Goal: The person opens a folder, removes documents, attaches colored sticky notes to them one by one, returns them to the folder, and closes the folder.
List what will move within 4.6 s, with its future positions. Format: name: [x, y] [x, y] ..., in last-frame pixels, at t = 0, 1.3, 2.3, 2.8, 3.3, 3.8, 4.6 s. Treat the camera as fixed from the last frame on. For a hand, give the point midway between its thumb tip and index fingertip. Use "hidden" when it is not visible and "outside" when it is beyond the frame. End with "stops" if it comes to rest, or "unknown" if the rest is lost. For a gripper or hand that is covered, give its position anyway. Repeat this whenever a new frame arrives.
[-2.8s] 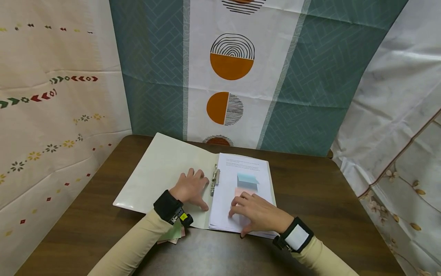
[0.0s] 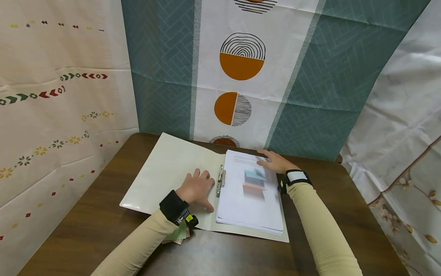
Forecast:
right hand: [255, 157] [253, 162] [241, 197] [237, 223] [237, 223] [233, 199] [227, 161]

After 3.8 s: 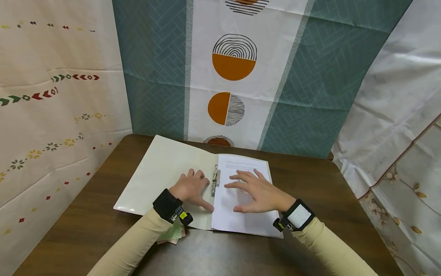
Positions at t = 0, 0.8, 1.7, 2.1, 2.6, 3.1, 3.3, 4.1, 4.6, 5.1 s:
right hand: [228, 197] [221, 160] [211, 165] [212, 173] [213, 172] [215, 167] [215, 167] [215, 169] [215, 178] [214, 184]

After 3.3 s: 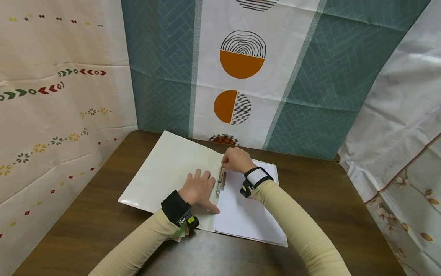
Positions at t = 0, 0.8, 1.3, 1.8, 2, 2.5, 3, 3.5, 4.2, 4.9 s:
left hand: [213, 198] [213, 200] [213, 199] [213, 198] [214, 198] [213, 197] [213, 196] [216, 196] [221, 194] [221, 195]
right hand: [220, 166] [220, 169] [220, 177] [219, 183] [218, 186] [217, 189] [217, 188] [218, 191] [224, 191] [226, 194]

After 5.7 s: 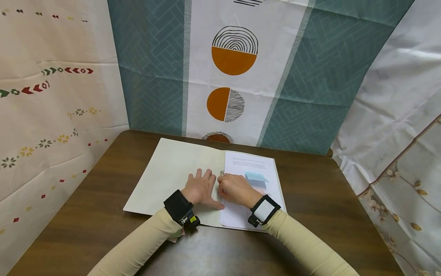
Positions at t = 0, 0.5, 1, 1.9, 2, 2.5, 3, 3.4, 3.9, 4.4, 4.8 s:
cream folder with metal clip: [209, 187] [208, 187] [210, 185] [210, 185] [210, 185] [210, 185] [210, 183] [210, 183] [214, 182] [219, 183] [224, 182]
left hand: [216, 195] [216, 194] [216, 194] [206, 177] [201, 172] [163, 154] [144, 170] [146, 170] [159, 152] [178, 145] [188, 146]
right hand: [220, 194] [219, 193] [246, 185] [256, 203] stops

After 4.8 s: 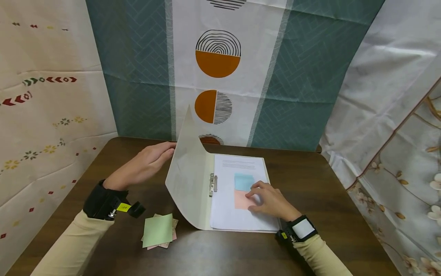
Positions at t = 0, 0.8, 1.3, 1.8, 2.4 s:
stack of white documents with sticky notes: [242, 192] [226, 193] [218, 195] [222, 195] [222, 195]
left hand: [175, 149] [179, 156] [179, 160] [187, 167] [200, 177]
right hand: [246, 204] [229, 206] [224, 207] [238, 206] [248, 202]

